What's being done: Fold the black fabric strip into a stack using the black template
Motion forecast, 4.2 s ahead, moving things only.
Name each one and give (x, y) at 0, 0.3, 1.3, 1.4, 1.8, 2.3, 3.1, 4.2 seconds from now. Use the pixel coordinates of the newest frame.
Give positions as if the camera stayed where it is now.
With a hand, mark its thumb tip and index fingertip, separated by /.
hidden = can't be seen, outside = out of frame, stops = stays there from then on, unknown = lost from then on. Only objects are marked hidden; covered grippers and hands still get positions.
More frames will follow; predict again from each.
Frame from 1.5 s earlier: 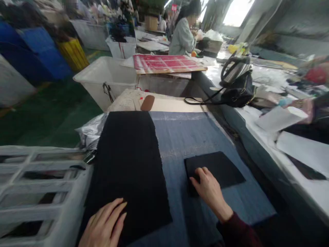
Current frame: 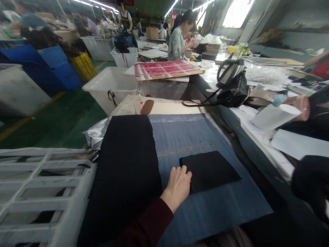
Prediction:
black fabric piece: (203, 199) (198, 220) (121, 211) (122, 207) (123, 207) (125, 207) (122, 210) (124, 212)
left hand: (192, 182)/(194, 177) (197, 201)/(201, 207) (89, 210)/(85, 224) (89, 209)/(82, 225) (90, 206)/(88, 216) (90, 205)/(88, 215) (93, 205)/(87, 212) (132, 199)/(135, 190)

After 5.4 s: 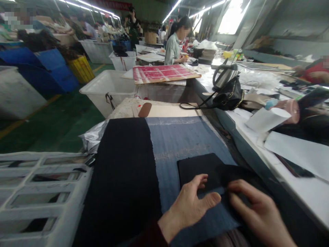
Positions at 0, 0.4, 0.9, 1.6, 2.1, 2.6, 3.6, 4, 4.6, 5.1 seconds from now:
black fabric piece: (244, 189) (188, 222) (120, 225) (119, 216) (118, 217) (118, 218) (119, 217) (119, 217) (117, 218) (115, 215)
left hand: (213, 194)/(207, 179) (174, 238)/(188, 233) (92, 218)/(97, 220) (85, 214)/(81, 226) (87, 213)/(83, 225) (89, 214)/(85, 225) (86, 212)/(82, 225) stops
right hand: (222, 202)/(220, 204) (195, 225)/(182, 207) (146, 206)/(147, 213) (146, 197)/(155, 204) (146, 196)/(154, 203) (147, 196)/(154, 202) (146, 197)/(153, 204) stops

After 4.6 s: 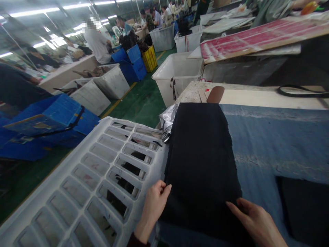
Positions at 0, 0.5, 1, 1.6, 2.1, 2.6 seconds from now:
black fabric piece: (200, 209) (198, 206) (196, 207) (198, 207) (195, 201) (196, 201)
black fabric piece: (309, 213) (309, 213) (309, 213) (309, 213) (309, 213) outside
left hand: (170, 185)/(167, 192) (170, 183)/(167, 191) (173, 186)/(167, 192) (185, 192)/(181, 185) (208, 205)/(211, 195) (220, 210)/(222, 198)
right hand: (228, 203)/(240, 218) (227, 202)/(239, 217) (231, 201)/(242, 215) (233, 203)/(242, 216) (237, 205)/(244, 215) (323, 218)/(312, 216)

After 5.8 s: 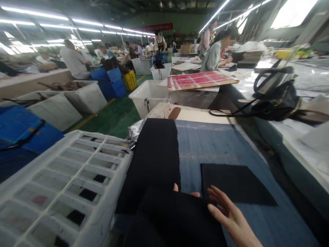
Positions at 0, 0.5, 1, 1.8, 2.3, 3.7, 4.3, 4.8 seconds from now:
black fabric piece: (172, 221) (147, 210) (149, 193) (150, 195) (149, 196) (152, 198) (149, 195) (149, 196)
right hand: (210, 204)/(210, 188) (169, 197)/(168, 201) (168, 183)/(173, 191) (169, 181)/(174, 191) (171, 180)/(173, 188) (170, 183)/(174, 191) (173, 183)/(174, 185) (210, 181)/(209, 181)

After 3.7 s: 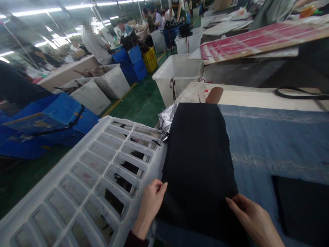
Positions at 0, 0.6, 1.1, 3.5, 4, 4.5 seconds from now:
black fabric piece: (196, 208) (190, 202) (190, 201) (190, 201) (190, 201) hidden
black fabric piece: (306, 210) (306, 210) outside outside (238, 236) (196, 211)
left hand: (166, 183)/(164, 190) (169, 188)/(174, 183) (193, 195)/(193, 186) unknown
right hand: (226, 199)/(230, 209) (231, 200)/(233, 204) (313, 217)/(308, 216) outside unknown

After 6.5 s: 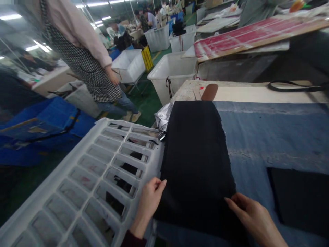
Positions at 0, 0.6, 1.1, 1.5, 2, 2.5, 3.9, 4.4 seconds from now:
black fabric piece: (304, 199) (304, 199) outside outside outside outside outside (204, 233)
left hand: (166, 180)/(163, 188) (167, 183)/(160, 182) (213, 198)/(207, 190) (308, 210)/(315, 208) (296, 208)/(304, 208) outside outside/(208, 245) (173, 223)/(176, 209)
right hand: (226, 198)/(230, 209) (235, 198)/(239, 201) (308, 205)/(301, 205) (321, 209)/(313, 207) unknown

